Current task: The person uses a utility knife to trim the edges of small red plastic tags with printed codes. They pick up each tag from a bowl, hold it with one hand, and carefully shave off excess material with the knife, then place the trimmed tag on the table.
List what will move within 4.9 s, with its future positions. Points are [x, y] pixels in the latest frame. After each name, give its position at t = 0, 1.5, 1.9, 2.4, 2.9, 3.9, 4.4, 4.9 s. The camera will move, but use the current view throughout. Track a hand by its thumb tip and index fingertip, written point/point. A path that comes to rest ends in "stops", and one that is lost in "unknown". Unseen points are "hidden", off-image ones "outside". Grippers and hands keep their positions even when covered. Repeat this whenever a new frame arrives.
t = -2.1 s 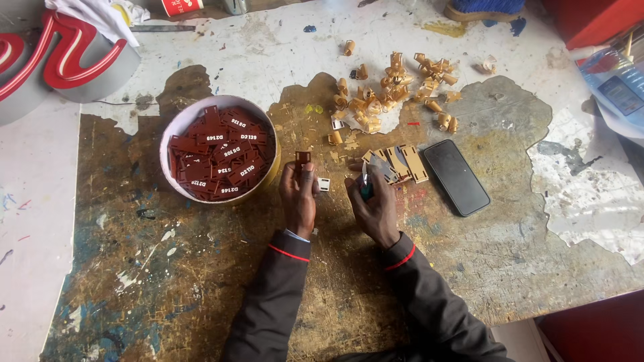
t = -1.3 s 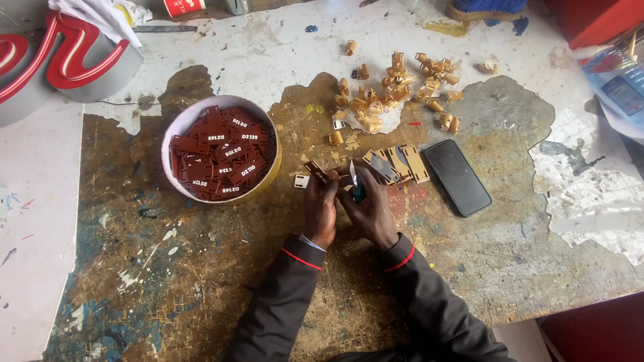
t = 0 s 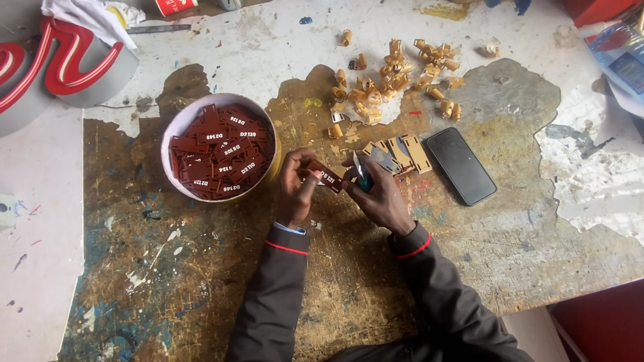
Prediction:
red plastic tag printed D5 121: [326, 177] [329, 178] [331, 173] [329, 175] [329, 176] [331, 175] [337, 166] [316, 165]
teal utility knife: [364, 182] [371, 182] [373, 182] [366, 183] [366, 183] [365, 184] [371, 194] [366, 197]
left hand: [319, 171]/[313, 151] [306, 170]/[294, 150] [333, 174]/[324, 152] [337, 178]/[323, 169] [336, 180]/[322, 169] [336, 173]/[323, 168] [332, 172]/[334, 153] [320, 177]/[328, 158]
right hand: [346, 182]/[345, 165] [346, 176]/[351, 158] [350, 172]/[357, 154] [347, 176]/[352, 161] [348, 176]/[351, 161] [347, 176]/[350, 161] [353, 168]/[360, 155] [371, 162]/[346, 161]

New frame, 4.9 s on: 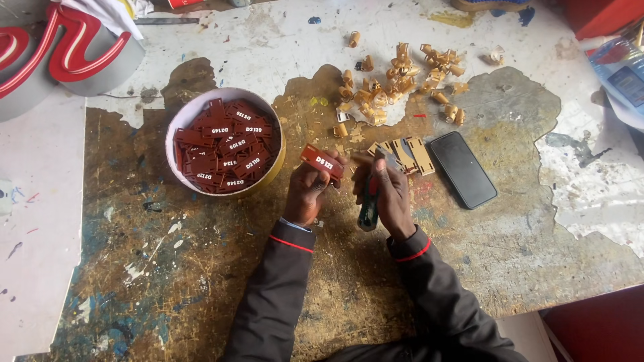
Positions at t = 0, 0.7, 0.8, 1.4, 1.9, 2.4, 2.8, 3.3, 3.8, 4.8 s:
red plastic tag printed D5 121: [323, 162] [330, 168] [331, 168] [333, 173] [335, 177] [331, 174] [333, 175] [337, 178] [331, 174] [326, 165]
teal utility knife: [371, 195] [363, 214] [363, 214] [364, 216] [365, 217] [363, 216] [365, 215] [368, 218] [368, 212] [371, 204]
left hand: [326, 174]/[335, 156] [328, 183]/[342, 163] [328, 183]/[342, 163] [331, 186]/[345, 170] [333, 192]/[348, 176] [329, 188]/[342, 170] [331, 189]/[347, 171] [334, 190]/[349, 178] [331, 187]/[344, 167] [324, 176]/[336, 158]
right hand: [378, 161]/[352, 159] [350, 183]/[336, 204] [349, 184]/[335, 204] [346, 188]/[337, 211] [344, 197]/[345, 224] [349, 185]/[342, 211] [348, 187]/[344, 214] [347, 193]/[349, 221] [352, 188]/[344, 210] [352, 181]/[345, 200]

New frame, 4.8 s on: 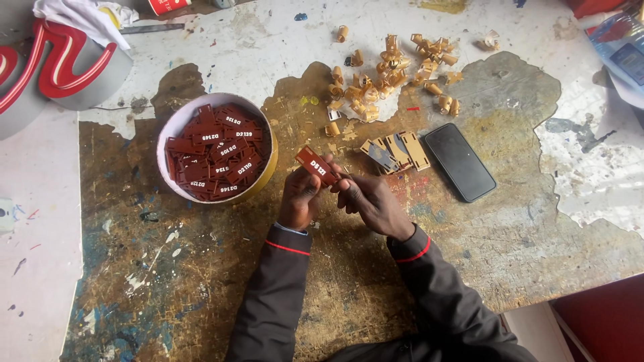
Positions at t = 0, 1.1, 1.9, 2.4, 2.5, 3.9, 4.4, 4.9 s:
red plastic tag printed D5 121: [317, 166] [313, 161] [298, 162] [317, 165] [319, 165] [327, 176] stops
left hand: [315, 178]/[327, 158] [318, 170]/[319, 161] [305, 165]/[303, 151] [320, 167]/[327, 148] [321, 170]/[329, 155] [330, 170]/[334, 174] stops
right hand: [342, 182]/[337, 201] [347, 174]/[332, 196] [364, 165]/[348, 175] [352, 172]/[340, 179] [349, 173]/[338, 183] [336, 178]/[338, 194] stops

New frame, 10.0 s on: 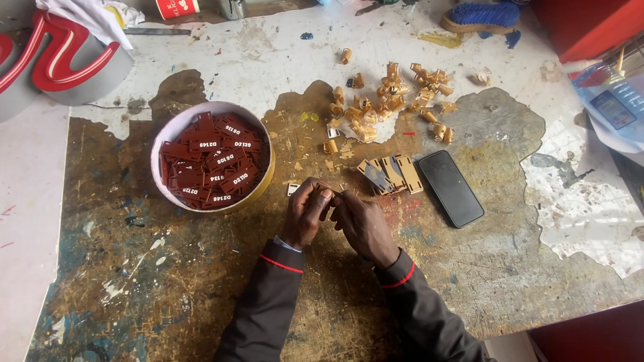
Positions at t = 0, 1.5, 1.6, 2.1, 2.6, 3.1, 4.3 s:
red plastic tag printed D5 121: [325, 195] [326, 198] [326, 197] [330, 197] [313, 187] [339, 197] [332, 201]
tan backing paper strip: hidden hidden hidden [334, 194] [312, 190] [347, 202] [332, 213]
left hand: [328, 190]/[331, 195] [329, 191]/[332, 196] [328, 192]/[332, 196] [331, 193]/[343, 184] [330, 192]/[315, 156] [335, 193]/[344, 166] [329, 190]/[343, 180]
right hand: [332, 203]/[335, 214] [335, 206]/[338, 213] [335, 205]/[339, 213] [340, 214]/[345, 215] [340, 212]/[339, 208] [338, 196]/[335, 184] [335, 199]/[337, 202]

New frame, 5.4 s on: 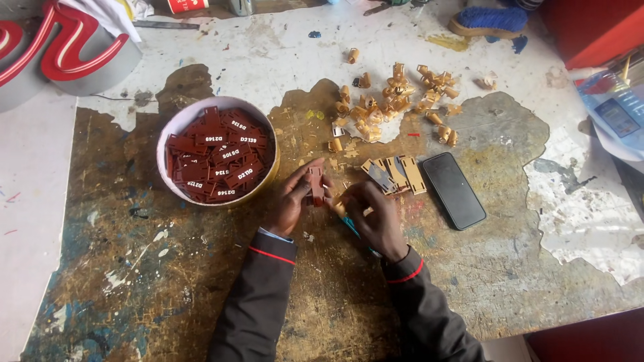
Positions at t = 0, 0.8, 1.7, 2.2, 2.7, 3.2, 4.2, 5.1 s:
red plastic tag printed D5 121: [317, 186] [293, 177] [302, 177] [329, 189] [326, 185] [333, 181] [326, 187] [330, 183]
tan backing paper strip: [340, 208] hidden [349, 134] stops
left hand: [310, 172]/[321, 157] [283, 166]/[293, 149] [292, 166]/[299, 151] [314, 176]/[315, 176] [332, 184]/[326, 165] [303, 169]/[314, 157] [308, 172]/[311, 173] [286, 163]/[301, 181]
right hand: [345, 200]/[343, 196] [390, 174]/[405, 148] [352, 189]/[357, 159] [336, 197]/[334, 189] [337, 195]/[335, 197] [349, 188]/[345, 190] [343, 192]/[336, 191] [353, 184]/[343, 189]

